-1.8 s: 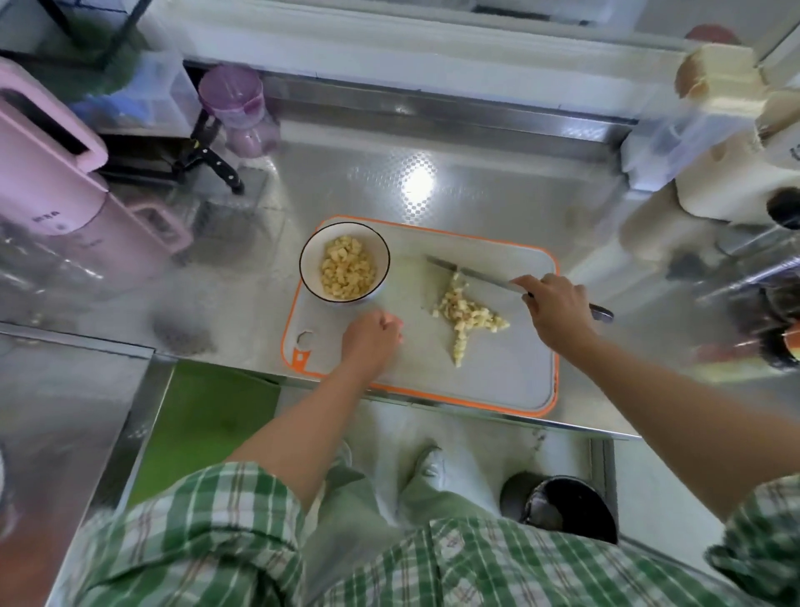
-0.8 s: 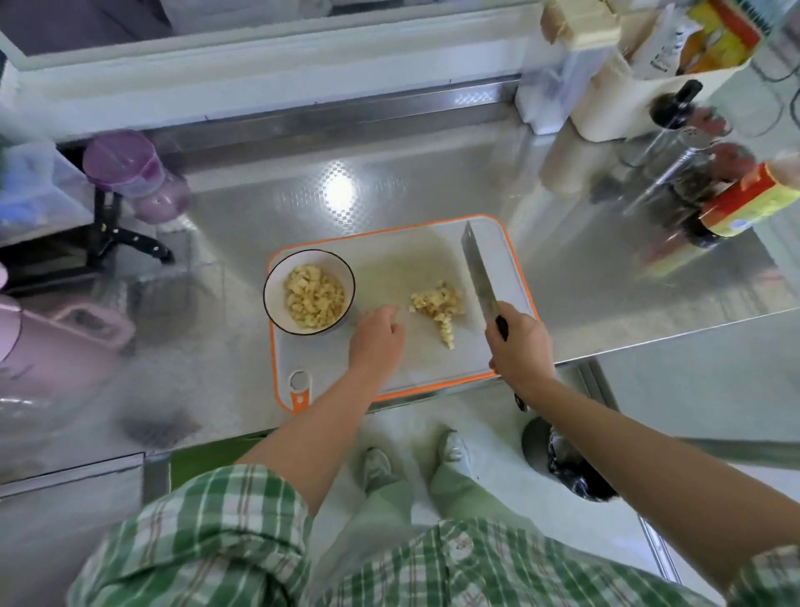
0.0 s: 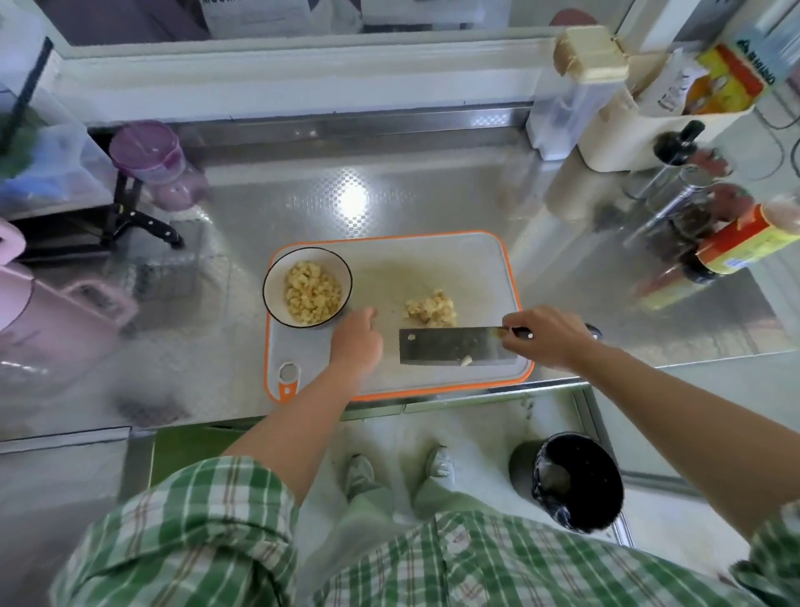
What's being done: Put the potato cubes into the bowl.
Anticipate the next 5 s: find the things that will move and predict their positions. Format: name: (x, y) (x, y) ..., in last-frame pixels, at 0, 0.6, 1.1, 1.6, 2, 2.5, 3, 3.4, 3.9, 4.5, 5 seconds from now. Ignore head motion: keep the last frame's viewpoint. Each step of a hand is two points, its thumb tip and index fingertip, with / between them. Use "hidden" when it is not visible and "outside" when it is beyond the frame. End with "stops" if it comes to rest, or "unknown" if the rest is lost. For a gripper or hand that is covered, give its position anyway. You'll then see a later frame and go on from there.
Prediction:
cleaver with black handle: (472, 344) (463, 318) (457, 288) (420, 303) (440, 303) (474, 285) (503, 310) (477, 322) (469, 321) (468, 310) (388, 273)
pile of potato cubes: (432, 310) (435, 299) (431, 315) (437, 306) (426, 317) (438, 312) (438, 312) (445, 311) (461, 306) (465, 288) (376, 260)
left hand: (363, 325)/(370, 307) (377, 318)/(378, 306) (373, 316)/(374, 302) (363, 327)/(367, 314) (373, 324)/(376, 308) (387, 314)/(392, 302) (406, 300)/(402, 286) (428, 291)/(414, 272) (454, 285)/(446, 272) (446, 256)/(449, 244) (354, 244)/(355, 229)
right hand: (505, 332)/(524, 341) (498, 311)/(512, 316) (495, 291)/(489, 287) (443, 324)/(446, 337) (463, 328)/(461, 339) (504, 310)/(499, 307) (524, 321)/(522, 342) (495, 347)/(500, 365) (476, 341)/(484, 363) (477, 324)/(485, 343) (409, 270)/(419, 292)

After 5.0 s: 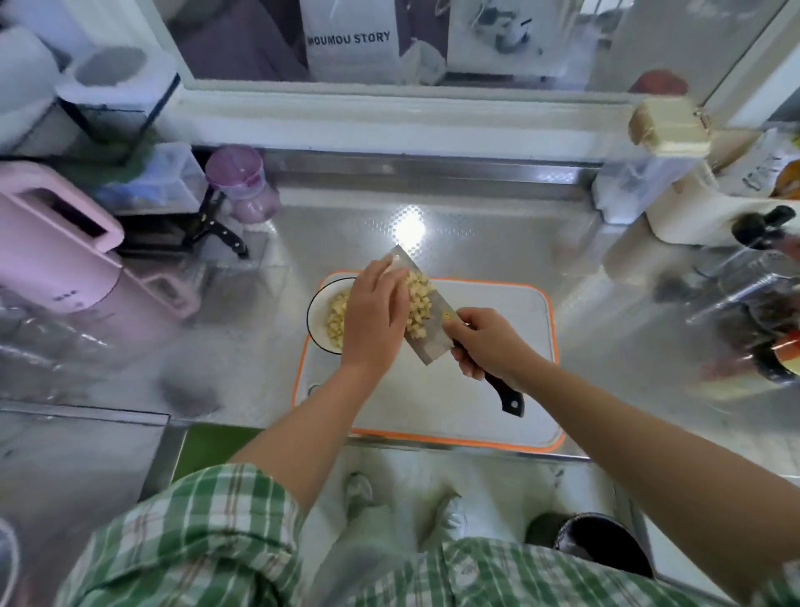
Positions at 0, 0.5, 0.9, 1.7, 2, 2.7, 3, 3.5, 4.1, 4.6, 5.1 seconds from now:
cleaver with black handle: (428, 318) (392, 343) (385, 328) (401, 311) (401, 321) (413, 332) (411, 319) (418, 328) (429, 324) (432, 323) (506, 335)
left hand: (399, 285)/(403, 271) (396, 318)/(400, 306) (368, 302)/(373, 300) (377, 294)/(370, 295) (384, 312)/(367, 284) (347, 302)/(343, 276) (385, 307)/(356, 281) (344, 309)/(339, 279) (376, 340)/(382, 319) (325, 320)/(347, 314) (420, 335)/(434, 333)
right hand: (448, 318)/(455, 342) (406, 327)/(408, 344) (404, 320)/(406, 333) (425, 314)/(429, 326) (424, 323)/(426, 338) (441, 337)/(450, 348) (440, 329)/(446, 342) (451, 339)/(455, 349) (455, 336)/(460, 350) (455, 332)/(456, 347) (525, 351)/(529, 369)

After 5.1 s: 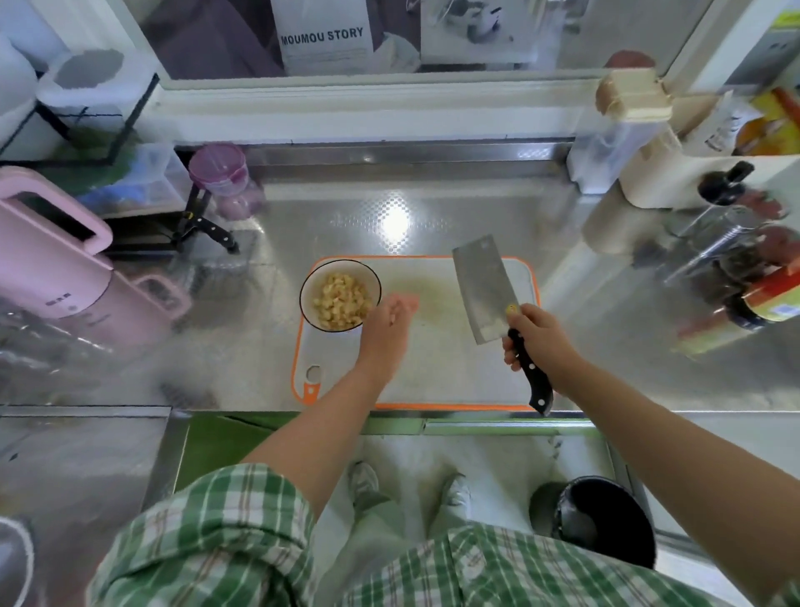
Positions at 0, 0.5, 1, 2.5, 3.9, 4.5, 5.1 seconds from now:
cleaver with black handle: (489, 298) (541, 336) (494, 340) (435, 338) (417, 331) (405, 335) (402, 333)
left hand: (407, 306)/(420, 303) (451, 335)/(454, 324) (420, 325)/(410, 292) (372, 362)/(386, 344) (345, 314)/(351, 309) (332, 326)/(338, 327) (324, 354)/(334, 330)
right hand: (508, 312)/(513, 328) (565, 350)/(562, 374) (515, 361)/(519, 382) (458, 360)/(460, 381) (439, 343)/(445, 360) (431, 349)/(438, 366) (428, 346)/(434, 366)

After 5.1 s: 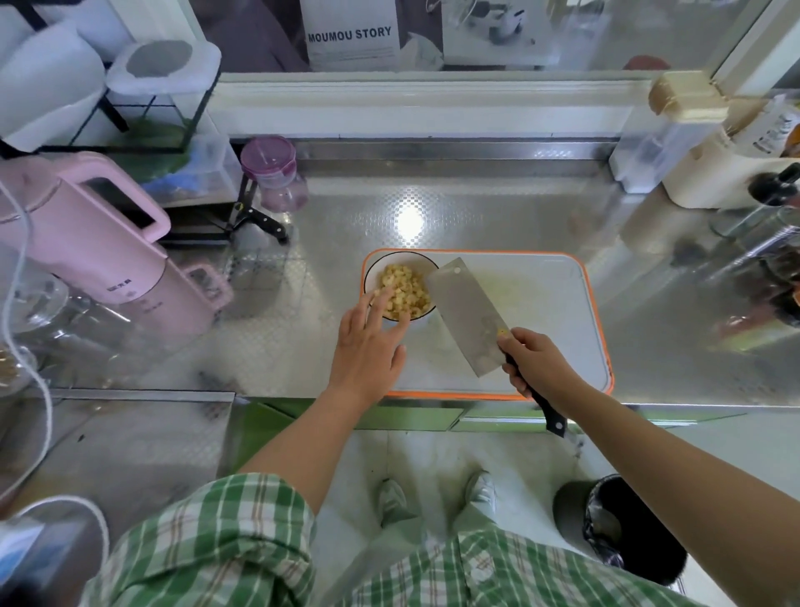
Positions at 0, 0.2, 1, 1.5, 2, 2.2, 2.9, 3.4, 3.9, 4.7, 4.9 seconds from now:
cleaver with black handle: (474, 323) (475, 319) (468, 323) (488, 314) (453, 309) (431, 308) (543, 285) (644, 308) (593, 285) (424, 313) (408, 315)
white and blue bowl with dark rim: (402, 285) (402, 285) (402, 285) (404, 287) (330, 289) (307, 304) stops
left hand: (397, 342)/(402, 319) (388, 339)/(393, 335) (366, 312)/(375, 312) (389, 313)/(386, 307) (321, 318)/(319, 319) (302, 333)/(295, 333) (442, 340)/(442, 330) (489, 343)/(480, 314) (499, 313)/(496, 323) (368, 289)/(380, 284) (360, 302)/(363, 293)
right hand: (500, 335)/(509, 355) (501, 333)/(506, 353) (497, 331)/(511, 354) (513, 329)/(520, 349) (475, 325)/(476, 340) (453, 323)/(454, 338) (551, 321)/(542, 307) (648, 363)/(643, 333) (613, 348)/(603, 318) (465, 334)/(468, 341) (451, 337)/(452, 343)

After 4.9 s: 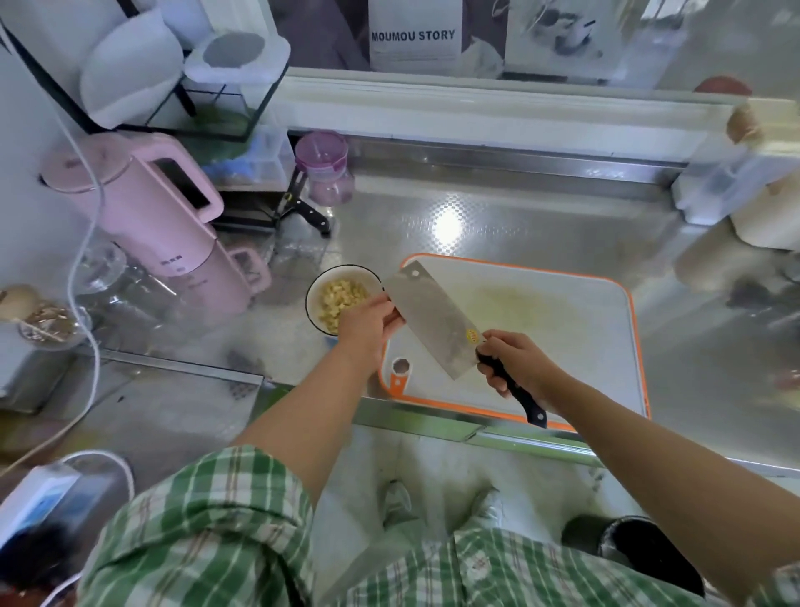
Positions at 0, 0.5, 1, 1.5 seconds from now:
cleaver with black handle: (441, 324) (433, 321) (527, 313) (686, 363)
left hand: (395, 305)/(399, 296) (345, 314)/(361, 313) (441, 319)/(447, 318) (524, 341)/(527, 327)
right hand: (482, 352)/(483, 359) (468, 351)/(471, 357) (551, 347)/(548, 355) (702, 392)/(697, 403)

